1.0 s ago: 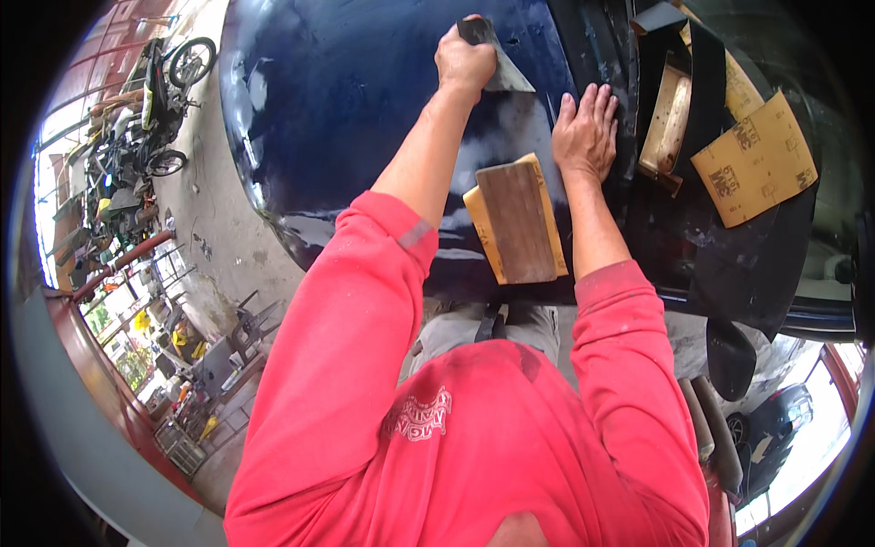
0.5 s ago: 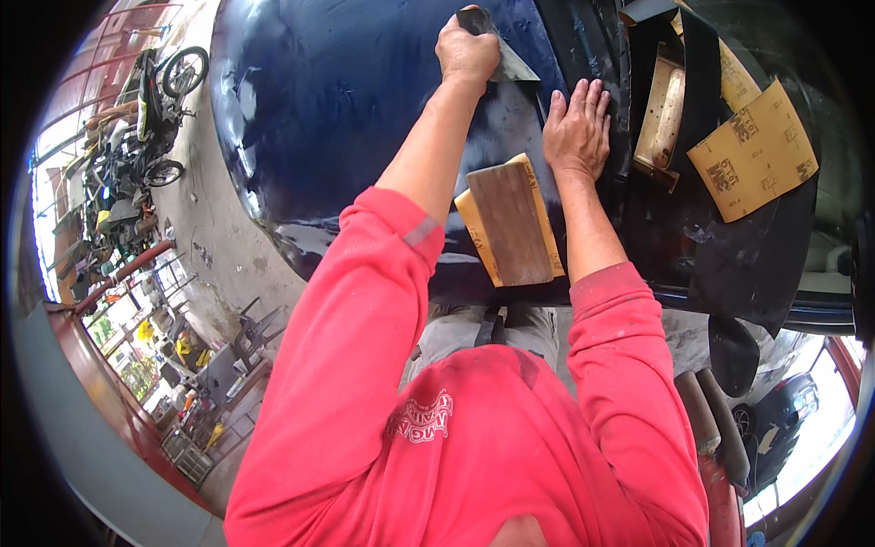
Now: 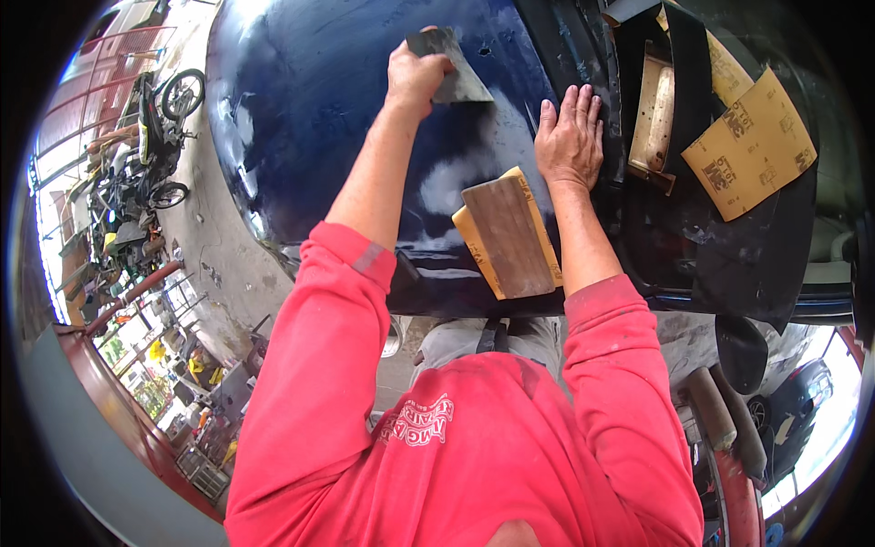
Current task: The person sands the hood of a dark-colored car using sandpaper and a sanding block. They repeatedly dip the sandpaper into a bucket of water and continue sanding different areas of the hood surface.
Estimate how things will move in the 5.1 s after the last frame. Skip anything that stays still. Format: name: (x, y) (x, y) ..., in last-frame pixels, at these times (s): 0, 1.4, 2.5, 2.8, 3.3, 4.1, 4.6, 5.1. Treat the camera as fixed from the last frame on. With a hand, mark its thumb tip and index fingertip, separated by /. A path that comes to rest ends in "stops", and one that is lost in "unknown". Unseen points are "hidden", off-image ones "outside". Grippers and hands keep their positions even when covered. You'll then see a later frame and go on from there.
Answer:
gray sandpaper sheet: (455, 68) (424, 73) (468, 58) (469, 56) (461, 54) (461, 55) (457, 76) (456, 60)
left hand: (451, 59)/(443, 31) (433, 69)/(431, 58) (457, 49)/(461, 25) (457, 50)/(456, 24) (451, 44)/(451, 21) (447, 40)/(454, 22) (450, 59)/(448, 32) (458, 41)/(460, 15)

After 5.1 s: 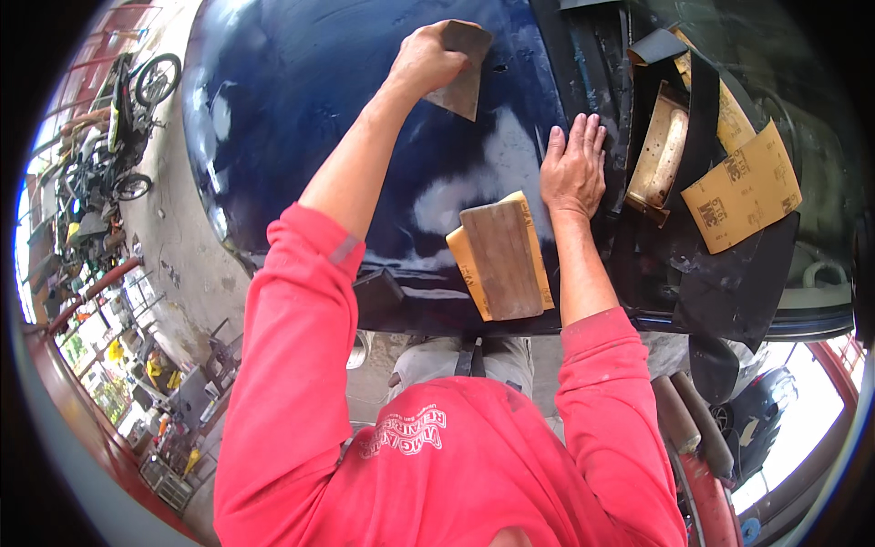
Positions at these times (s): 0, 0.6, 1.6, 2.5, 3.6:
gray sandpaper sheet: (463, 71) (455, 96) (476, 108) (489, 108) (478, 102)
left hand: (470, 51)/(475, 25) (465, 71)/(461, 49) (463, 96)/(466, 69) (474, 88)/(475, 62) (466, 88)/(461, 66)

